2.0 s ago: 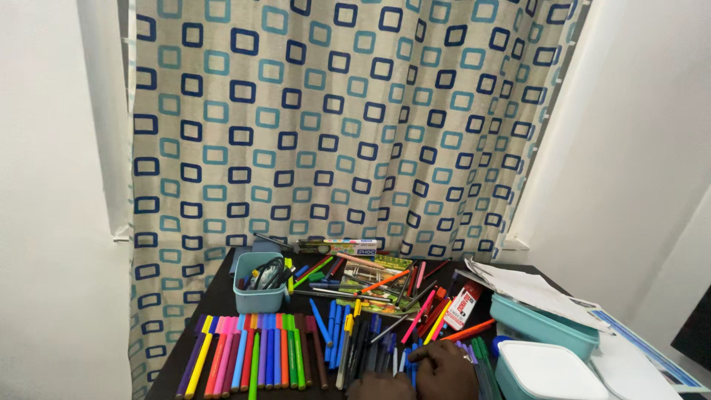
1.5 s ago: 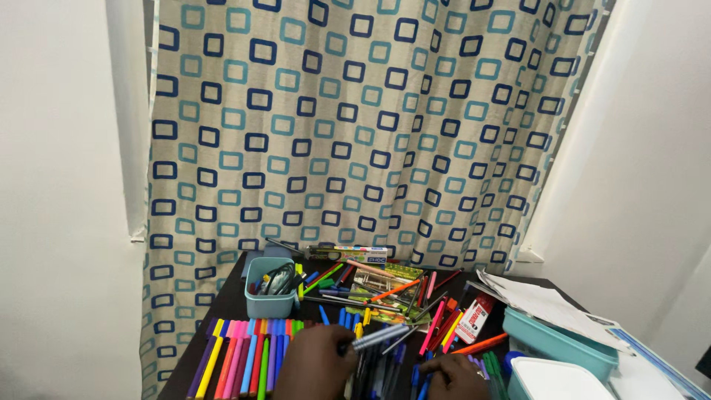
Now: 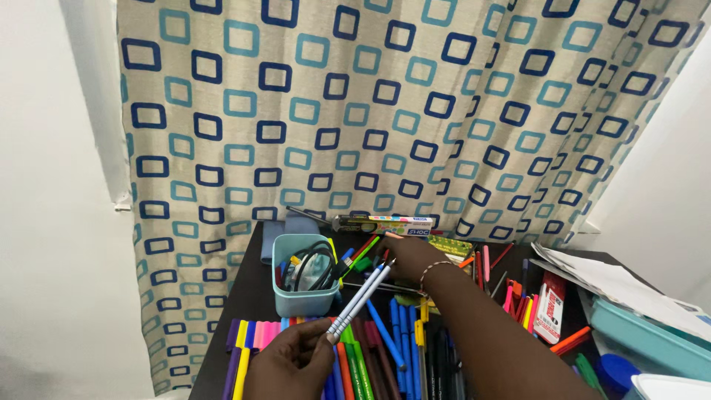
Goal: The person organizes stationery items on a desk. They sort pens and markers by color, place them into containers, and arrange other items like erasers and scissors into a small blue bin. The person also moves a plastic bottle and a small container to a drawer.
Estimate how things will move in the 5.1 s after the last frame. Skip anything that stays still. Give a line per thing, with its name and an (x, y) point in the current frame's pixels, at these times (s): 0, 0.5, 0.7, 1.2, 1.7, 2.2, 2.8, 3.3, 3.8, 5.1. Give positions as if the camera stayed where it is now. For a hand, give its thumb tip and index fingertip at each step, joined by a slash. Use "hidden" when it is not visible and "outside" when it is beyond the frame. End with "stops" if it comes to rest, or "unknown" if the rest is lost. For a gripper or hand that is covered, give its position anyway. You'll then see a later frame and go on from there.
pair of light blue striped pens: (360, 299) (364, 302) (368, 309) (368, 311) (371, 308) (374, 310) (373, 310) (369, 312) (500, 296) (517, 333)
blue pen cap: hidden hidden (408, 268) (414, 265) (414, 273) (403, 283) (402, 283) (460, 275) (529, 267) (540, 314)
left hand: (332, 336)/(328, 328) (336, 336)/(333, 328) (339, 340)/(333, 330) (337, 343)/(332, 328) (336, 346)/(331, 329) (338, 347)/(336, 329) (337, 345)/(336, 329) (337, 338)/(331, 329) (348, 343)/(341, 343) (429, 292)/(416, 288)
right hand: (386, 273)/(380, 255) (394, 261)/(397, 258) (414, 256)/(408, 258) (416, 264)/(408, 258) (418, 273)/(410, 265) (416, 274)/(408, 272) (406, 283)/(397, 280) (402, 291)/(390, 284) (500, 303)/(484, 289) (519, 327)/(512, 322)

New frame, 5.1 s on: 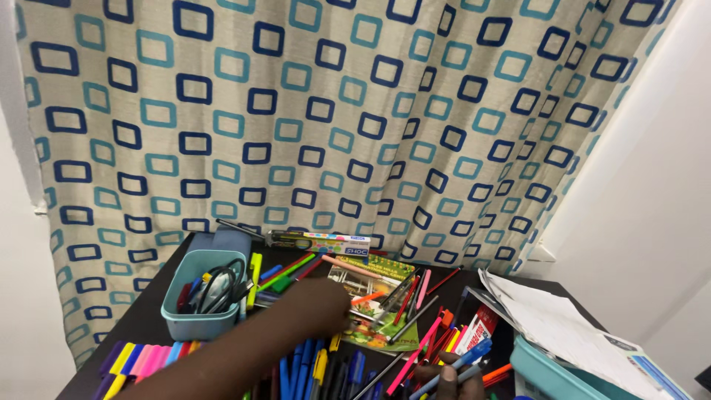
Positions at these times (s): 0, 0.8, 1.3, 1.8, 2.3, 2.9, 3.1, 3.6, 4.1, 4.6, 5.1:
pair of light blue striped pens: (450, 371) (450, 377) (455, 363) (457, 367) (464, 363) (656, 376) outside outside outside outside outside
blue pen cap: (475, 352) (479, 355) (467, 343) (467, 348) (471, 344) (651, 345) (654, 399) outside (651, 399) outside outside
dark gray pencil: (413, 320) (403, 280) (385, 291) (394, 297) stops
left hand: (345, 324)/(334, 319) (412, 327)/(423, 319) (431, 356)/(419, 334) (427, 356)/(419, 337) (441, 288)/(442, 279) outside/(557, 385) outside outside outside/(585, 373) outside outside
right hand: (451, 365)/(448, 357) (454, 373)/(449, 365) (447, 373)/(438, 364) (449, 373)/(440, 364) (453, 373)/(444, 370) (643, 377)/(627, 387) outside outside outside outside outside

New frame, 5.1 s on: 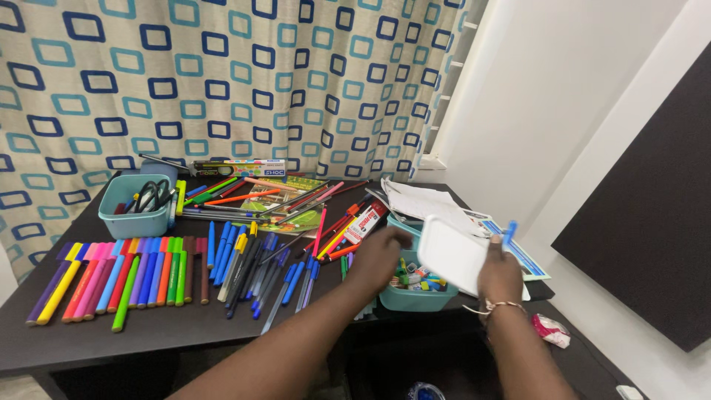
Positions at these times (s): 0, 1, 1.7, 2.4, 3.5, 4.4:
pair of light blue striped pens: (507, 240) (450, 242) (449, 240) (442, 244) (435, 249) (437, 246)
white container lid: (455, 256) (422, 273) (420, 271) (422, 275) stops
red and white pencil box: (366, 222) (366, 222) (366, 222) (366, 222) (369, 221) (342, 199)
blue pen cap: (510, 231) (446, 229) (444, 227) (436, 233) (426, 240) (428, 237)
left hand: (400, 241)/(408, 239) (390, 255)/(396, 248) (386, 250)/(391, 247) (397, 257)/(400, 256) (363, 236)/(351, 225) (326, 203)/(312, 202)
right hand: (496, 234)/(489, 259) (441, 251)/(450, 254) (439, 249)/(448, 256) (436, 252)/(444, 258) (446, 263)/(454, 257) (445, 262)/(454, 255)

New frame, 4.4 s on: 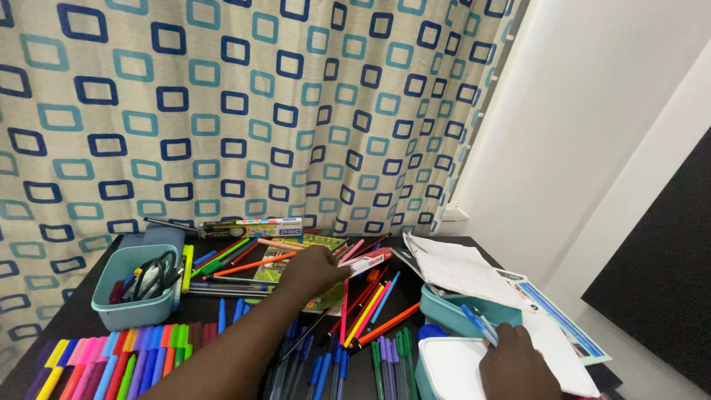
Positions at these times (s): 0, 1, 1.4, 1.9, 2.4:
red and white pencil box: (364, 262) (403, 297) (402, 302) (399, 314) (399, 314)
left hand: (351, 274)/(333, 271) (391, 297)/(378, 312) (406, 322)/(379, 326) (343, 275)/(337, 286) (249, 320)/(250, 307)

